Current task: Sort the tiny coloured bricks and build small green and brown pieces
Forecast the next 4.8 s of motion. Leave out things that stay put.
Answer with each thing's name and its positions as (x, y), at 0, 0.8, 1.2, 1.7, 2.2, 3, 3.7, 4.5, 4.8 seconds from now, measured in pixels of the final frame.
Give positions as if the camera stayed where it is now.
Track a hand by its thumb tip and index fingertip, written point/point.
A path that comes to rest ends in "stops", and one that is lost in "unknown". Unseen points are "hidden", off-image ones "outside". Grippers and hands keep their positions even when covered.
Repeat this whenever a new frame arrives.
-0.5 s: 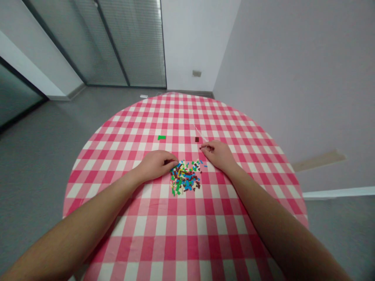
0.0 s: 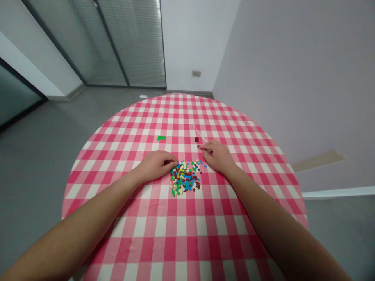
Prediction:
tiny brown brick: hidden hidden hidden hidden hidden (196, 165) (202, 150) stops
right hand: (204, 150)/(199, 148) (201, 150)/(196, 144) (201, 150)/(196, 143) (201, 161)/(197, 162) (199, 166)/(192, 165) (202, 166)/(194, 167) (202, 152)/(199, 151) (204, 147)/(203, 149) (206, 149)/(202, 148)

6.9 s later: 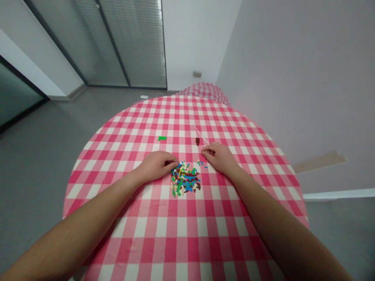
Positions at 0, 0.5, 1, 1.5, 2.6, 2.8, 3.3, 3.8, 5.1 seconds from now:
tiny brown brick: (202, 151) (202, 151) (202, 147) (202, 148) (200, 143) (199, 144) (199, 144) hidden hidden
tiny brown brick: hidden hidden hidden hidden hidden hidden hidden (198, 173) (198, 148)
right hand: (204, 151)/(202, 154) (203, 151)/(202, 153) (203, 148)/(203, 150) (204, 150)/(201, 150) (202, 149)/(200, 143) (202, 148)/(200, 144) (202, 148)/(200, 145) (204, 173)/(198, 176) (202, 152)/(198, 150)

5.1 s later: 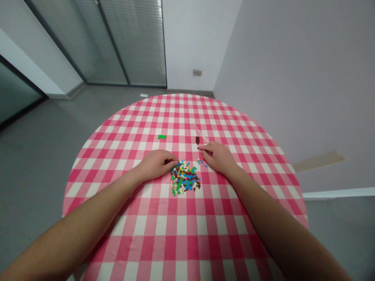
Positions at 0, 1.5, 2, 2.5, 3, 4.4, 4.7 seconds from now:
tiny brown brick: hidden hidden hidden (198, 185) (198, 185) (200, 151) (201, 150)
tiny brown brick: hidden hidden hidden hidden (198, 186) (204, 137) (204, 137)
right hand: (202, 150)/(198, 149) (202, 149)/(197, 146) (203, 153)/(198, 151) (205, 184)/(199, 188) (206, 186)/(201, 191) (204, 153)/(199, 147) (202, 149)/(201, 145)

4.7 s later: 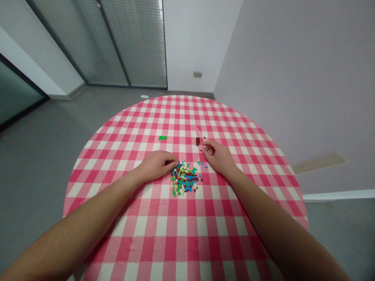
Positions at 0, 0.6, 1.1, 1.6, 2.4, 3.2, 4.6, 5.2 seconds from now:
tiny brown brick: (205, 138) (205, 138) (205, 138) (205, 138) (205, 138) (204, 141) (201, 148) (201, 148)

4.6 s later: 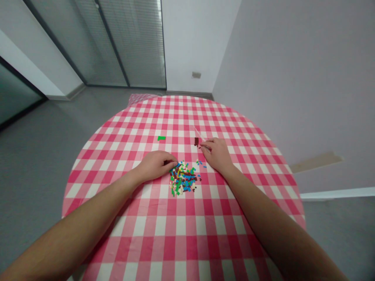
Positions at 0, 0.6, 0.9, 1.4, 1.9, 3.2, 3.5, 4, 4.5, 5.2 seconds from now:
tiny brown brick: (200, 180) (200, 180) (200, 180) (200, 180) (200, 180) (200, 179) (198, 166) (200, 150) (198, 149) (196, 148)
right hand: (201, 147)/(200, 145) (200, 148)/(201, 149) (201, 147)/(200, 148) (201, 149)/(200, 149) (201, 149)/(199, 148) (205, 179)/(200, 183) (200, 169)/(197, 171) (203, 151)/(200, 148) (203, 152)/(198, 151) (201, 152)/(196, 150)

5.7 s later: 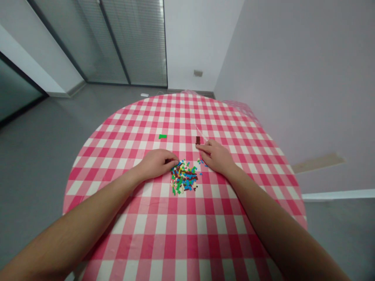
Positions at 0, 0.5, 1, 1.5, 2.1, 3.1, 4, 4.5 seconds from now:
tiny brown brick: hidden hidden hidden hidden (196, 179) (201, 150) (199, 148) (197, 147)
right hand: (201, 151)/(196, 146) (202, 150)/(198, 143) (202, 150)/(197, 145) (200, 172)/(196, 175) (199, 180)/(196, 179) (204, 151)/(200, 150) (205, 151)/(200, 150) (204, 151)/(197, 149)

